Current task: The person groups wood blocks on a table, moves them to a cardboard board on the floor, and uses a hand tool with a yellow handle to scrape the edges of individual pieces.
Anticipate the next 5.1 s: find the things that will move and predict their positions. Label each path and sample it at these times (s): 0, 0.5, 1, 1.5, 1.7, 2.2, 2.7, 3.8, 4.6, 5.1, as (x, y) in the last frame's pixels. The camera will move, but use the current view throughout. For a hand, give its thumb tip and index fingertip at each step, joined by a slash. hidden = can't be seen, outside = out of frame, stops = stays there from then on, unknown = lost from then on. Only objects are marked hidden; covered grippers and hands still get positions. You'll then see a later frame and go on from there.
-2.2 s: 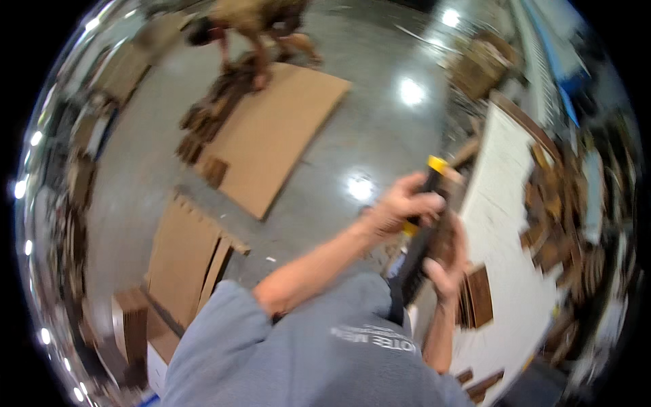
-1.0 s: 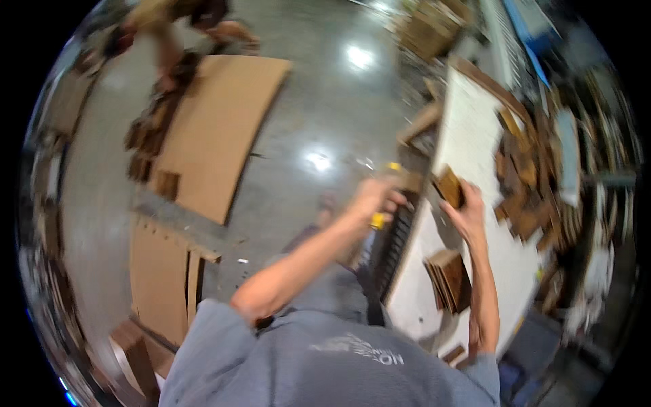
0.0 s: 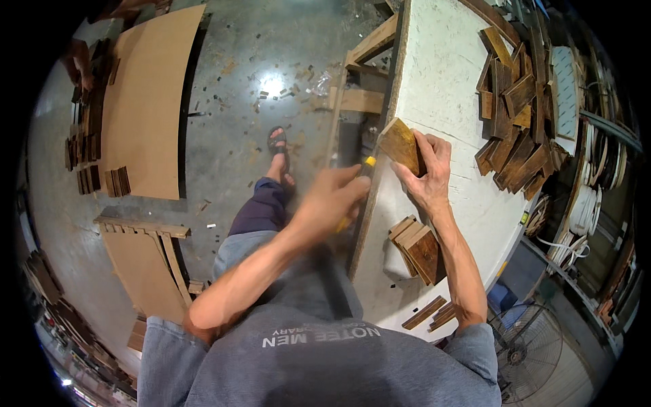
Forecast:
yellow and black utility knife: (355, 193) (318, 172) (345, 213) (326, 262) (293, 232) (286, 219) (281, 214) (330, 229) (331, 208) (337, 216)
brown wood block: (402, 148) (436, 151) (430, 191) (466, 261) (437, 261) (429, 259) stops
brown wood block: hidden hidden (525, 165) (525, 165) (525, 165) (525, 165) (523, 163) (442, 176) (398, 156) (396, 154)
left hand: (368, 181)/(368, 188) (334, 165)/(332, 160) (383, 213)/(385, 192) (356, 264)/(362, 229) (313, 230)/(318, 212) (305, 215)/(306, 207) (298, 211)/(296, 202) (340, 219)/(337, 230) (338, 204)/(345, 204) (344, 210)/(354, 207)
right hand: (399, 166)/(416, 132) (433, 147)/(438, 124) (481, 174)/(431, 139) (502, 273)/(482, 220) (427, 276)/(459, 248) (499, 206)/(513, 198) (496, 160)/(523, 167) (447, 204)/(462, 173) (375, 154)/(378, 119) (388, 173)/(398, 131)

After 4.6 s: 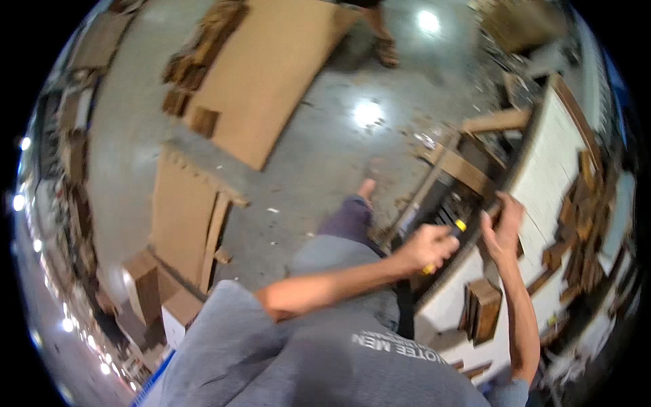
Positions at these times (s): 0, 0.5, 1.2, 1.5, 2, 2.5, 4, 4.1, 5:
yellow and black utility knife: (446, 244) (455, 251) (472, 250) (471, 249) (473, 243) (418, 265) (418, 243) stops
brown wood block: (500, 226) (498, 225) (496, 229) (495, 227) (498, 230) (494, 239) (492, 328) stops
brown wood block: (544, 279) (544, 279) (544, 279) (544, 279) (544, 279) (544, 279) (544, 278) (544, 278) (558, 311)
left hand: (455, 243)/(455, 246) (467, 248)/(465, 251) (481, 254)/(473, 259) (479, 253)/(469, 258) (477, 246)/(469, 255) (428, 243)/(427, 244) (429, 234)/(425, 241) stops
right hand: (486, 218)/(500, 192) (489, 236)/(508, 208) (489, 238)/(508, 210) (489, 237)/(507, 209) (491, 238)/(508, 208) (486, 245)/(504, 215) (538, 275)/(549, 280) (536, 276)/(547, 279) (565, 326)/(562, 299)

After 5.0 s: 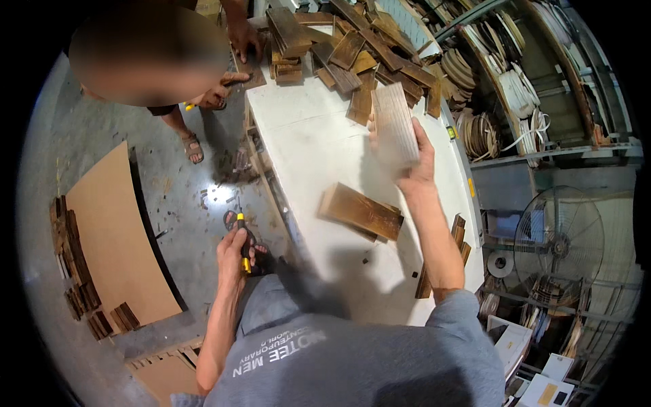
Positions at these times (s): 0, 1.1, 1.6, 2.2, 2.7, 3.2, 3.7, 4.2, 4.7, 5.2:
yellow and black utility knife: (243, 241) (233, 246) (235, 221) (228, 260) (236, 257) (249, 244) (260, 214) (263, 209) (263, 207) (278, 219)
brown wood block: (395, 127) (373, 209) stops
brown wood block: (365, 94) (370, 91) (312, 179) (255, 230) (249, 229) (271, 146) (277, 161) stops
left hand: (245, 230)/(251, 231) (233, 232)/(238, 237) (235, 203)/(244, 207) (228, 241)/(235, 238) (234, 241)/(238, 231) (239, 231)/(253, 232) (256, 198)/(274, 215) (259, 196)/(274, 211) (257, 194)/(274, 209) (274, 213)/(283, 219)
right hand: (416, 122)/(384, 118) (364, 111)/(382, 102) (360, 195)/(340, 166) (285, 261)/(255, 203) (262, 275)/(246, 178) (279, 165)/(263, 130) (286, 177)/(272, 144) stops

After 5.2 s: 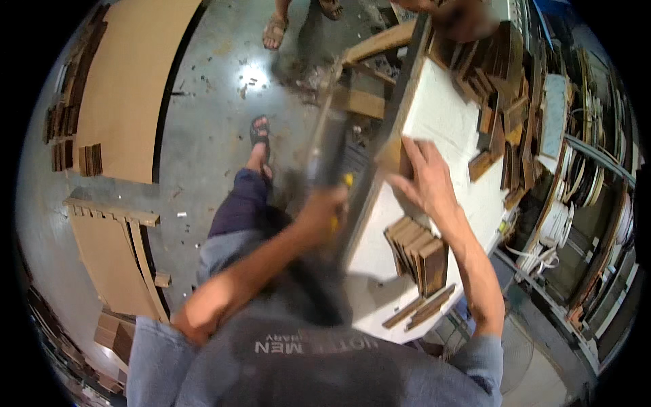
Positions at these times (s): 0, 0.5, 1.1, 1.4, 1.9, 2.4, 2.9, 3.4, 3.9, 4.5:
yellow and black utility knife: (341, 198) (341, 186) (353, 171) (346, 230) (361, 227) (323, 227) (300, 212) (322, 233) (302, 215) (351, 213)
brown wood block: (395, 158) (446, 175) (393, 177) (390, 171) (391, 171) (386, 172) (473, 194) (440, 272) stops
brown wood block: (482, 164) (482, 164) (482, 164) (482, 164) (482, 164) (482, 164) (482, 164) (482, 164) (484, 165) (509, 207)
left hand: (343, 191)/(344, 201) (359, 163)/(368, 159) (371, 182)/(361, 186) (350, 230)/(348, 239) (369, 229)/(368, 233) (334, 227)/(331, 226) (310, 195)/(309, 204) (327, 219)/(325, 224) (306, 201)/(308, 205) (355, 198)/(357, 194)
right hand: (389, 181)/(403, 137) (495, 203)/(505, 144) (402, 197)/(407, 170) (393, 190)/(405, 163) (395, 192)/(407, 165) (392, 196)/(404, 163) (460, 221)/(488, 182) (459, 259)/(475, 233) (486, 173)/(495, 153) (540, 221)/(530, 187)

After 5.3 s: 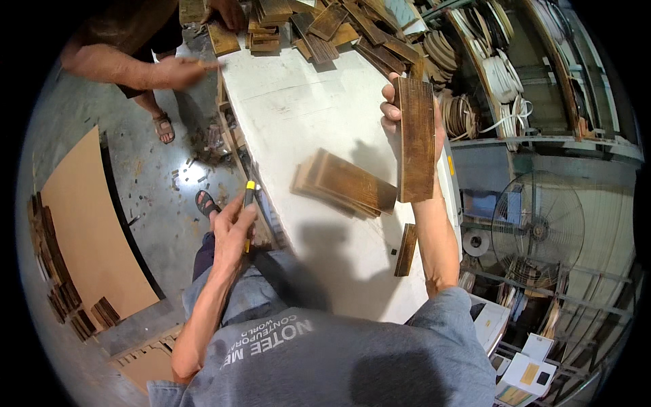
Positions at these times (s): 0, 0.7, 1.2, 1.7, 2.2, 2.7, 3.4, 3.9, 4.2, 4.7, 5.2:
yellow and black utility knife: (248, 214) (269, 138) (270, 155) (270, 155) (270, 155) (270, 155) (270, 155) (270, 155) (270, 155) hidden hidden
brown wood block: (415, 139) (324, 164) hidden hidden hidden hidden hidden hidden hidden hidden hidden
stack of brown wood blocks: (344, 185) (344, 185) (347, 183) (342, 192) (340, 207) (336, 213) (296, 253) (167, 297) (106, 282) (49, 248) hidden
left hand: (253, 207)/(250, 195) (268, 156)/(264, 146) (358, 213)/(332, 193) (365, 208)/(313, 198) (358, 221)/(306, 209) (354, 231)/(310, 207) (298, 283)/(305, 247) (168, 334)/(159, 287) (102, 310)/(102, 270) (39, 274)/(45, 243) unknown
right hand: (438, 100)/(393, 76) (326, 184)/(320, 129) (360, 169)/(341, 164) (354, 176)/(334, 181) (368, 188)/(343, 187) (368, 196)/(334, 189) (317, 235)/(308, 216) (165, 283)/(161, 234) (95, 267)/(101, 229) (44, 229)/(55, 200) unknown

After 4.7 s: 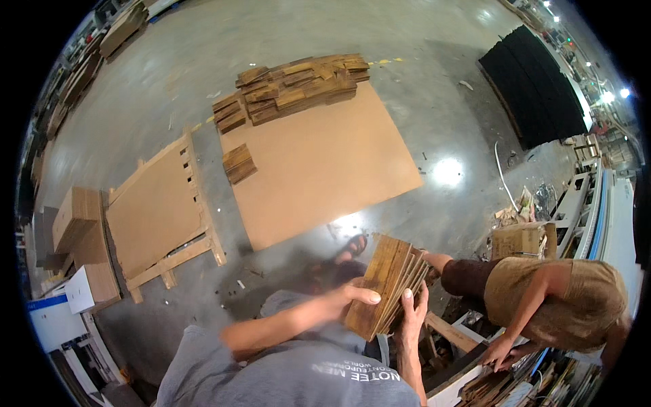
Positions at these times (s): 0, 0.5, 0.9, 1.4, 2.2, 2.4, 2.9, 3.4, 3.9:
stack of brown wood blocks: (387, 287) (415, 158) (414, 89) (414, 33) (429, 43) (429, 52) (394, 89) (368, 107) (370, 102)
left hand: (378, 296)/(394, 283) (413, 153)/(413, 156) (413, 81)/(413, 90) (414, 21)/(413, 33) (433, 35)/(426, 41) (433, 43)/(425, 49) (398, 81)/(394, 86) (370, 102)/(365, 106) (369, 101)/(363, 107)
right hand: (408, 291)/(418, 278) (432, 163)/(437, 162) (427, 87)/(430, 96) (422, 32)/(424, 43) (428, 36)/(419, 40) (426, 43)/(418, 47) (391, 80)/(384, 84) (366, 104)/(357, 103) (368, 73)/(362, 72)

